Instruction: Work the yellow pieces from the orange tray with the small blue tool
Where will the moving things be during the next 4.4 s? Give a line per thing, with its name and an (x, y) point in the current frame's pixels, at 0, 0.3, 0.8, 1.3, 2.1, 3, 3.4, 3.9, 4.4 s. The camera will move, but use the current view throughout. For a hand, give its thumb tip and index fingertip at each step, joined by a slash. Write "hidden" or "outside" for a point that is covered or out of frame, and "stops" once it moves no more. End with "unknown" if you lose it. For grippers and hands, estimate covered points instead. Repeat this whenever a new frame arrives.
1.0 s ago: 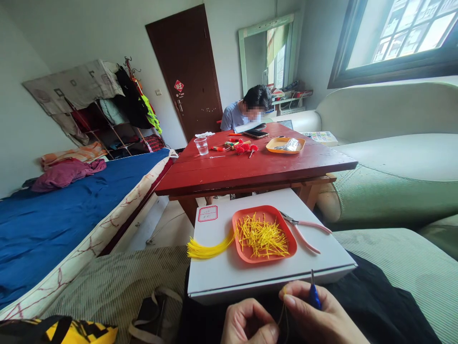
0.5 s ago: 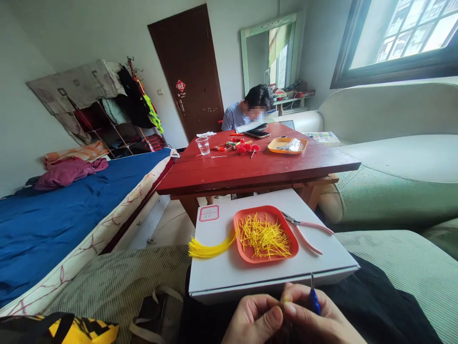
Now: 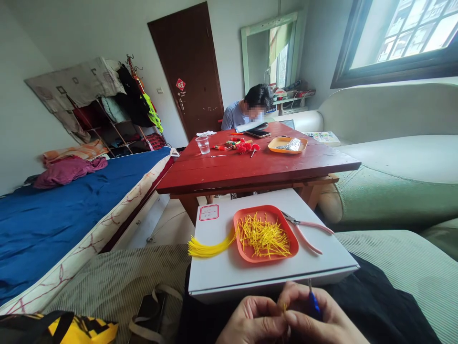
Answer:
small blue tool: (314, 301) hidden hidden hidden (311, 294) (314, 317) (316, 329) (310, 285) (300, 289)
thin yellow strand: (285, 310) (290, 328) (290, 321) (292, 317) (283, 302) (289, 314) (276, 296) (273, 299) (272, 300)
left hand: (285, 318)/(285, 325) (291, 340)/outside (284, 341)/outside (290, 321)/(284, 310) (280, 300)/(277, 314) (288, 321)/(286, 330) (270, 296)/(270, 307) (264, 301)/(265, 315) (271, 301)/(272, 303)
right hand: (290, 313)/(285, 306) (318, 334)/(286, 325) outside/(298, 327) (336, 341)/(302, 330) (288, 311)/(298, 323) (333, 334)/(299, 327) (306, 306)/(303, 331) (282, 301)/(292, 312) (280, 315)/(288, 321)

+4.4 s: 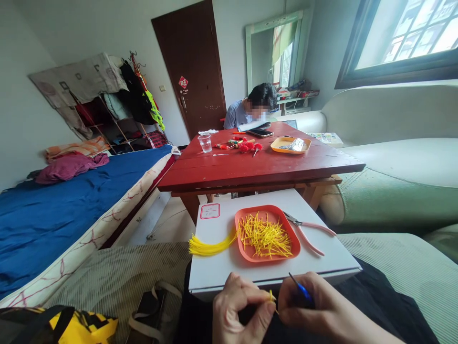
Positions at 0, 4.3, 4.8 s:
left hand: (272, 301)/(274, 303) (282, 318)/(271, 302) (272, 302)/(267, 297)

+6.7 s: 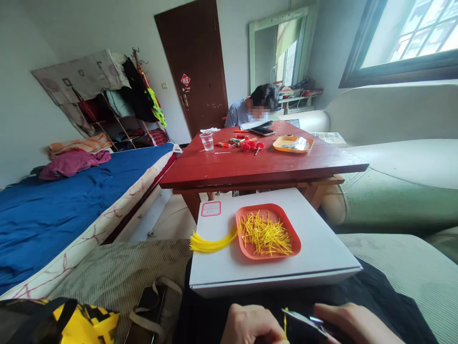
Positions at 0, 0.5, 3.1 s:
thin yellow strand: (269, 280) (265, 265) hidden

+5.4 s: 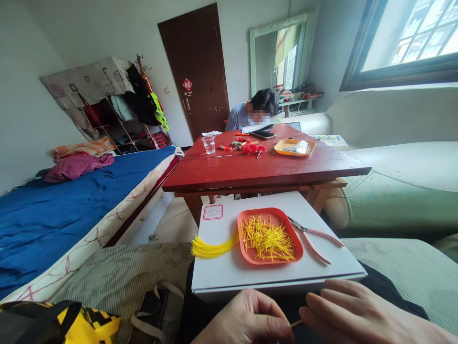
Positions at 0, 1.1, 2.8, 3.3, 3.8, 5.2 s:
thin yellow strand: (296, 323) (295, 324) (271, 296) (272, 294) (268, 288) (273, 298)
left hand: (294, 331)/(288, 341) (289, 333)/(284, 340) (274, 295)/(273, 307) (276, 291)/(272, 304) (270, 283)/(270, 299) (276, 300)/(269, 303)

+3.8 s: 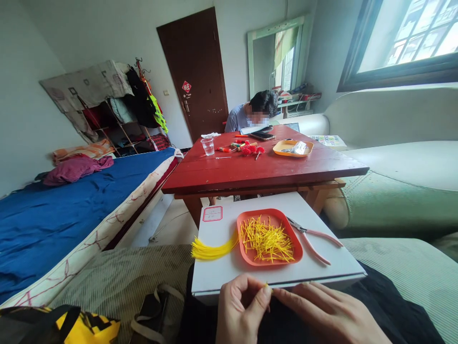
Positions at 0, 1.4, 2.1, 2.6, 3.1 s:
small blue tool: hidden (283, 303) (283, 297) (320, 267) (353, 241)
thin yellow strand: (268, 290) (274, 300) (271, 286) (272, 292) (261, 289)
left hand: (270, 284)/(270, 301) (276, 301)/(269, 305) (257, 294)/(269, 300) (265, 294)/(271, 308) (257, 291)/(255, 311)

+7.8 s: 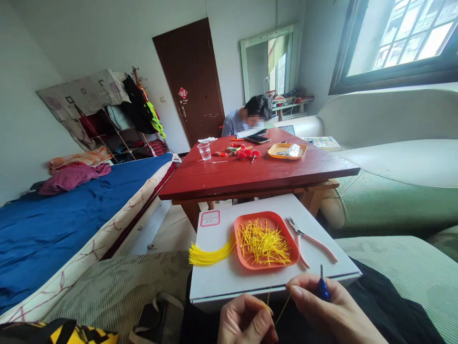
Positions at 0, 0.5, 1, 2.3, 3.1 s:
small blue tool: (323, 289) (312, 288) (310, 291) hidden hidden
thin yellow strand: (279, 315) (280, 303) (282, 313) hidden (295, 320)
right hand: (291, 283)/(291, 295) (282, 292)/(284, 302) (282, 299)/(287, 308) outside/(299, 343) outside/(300, 337)

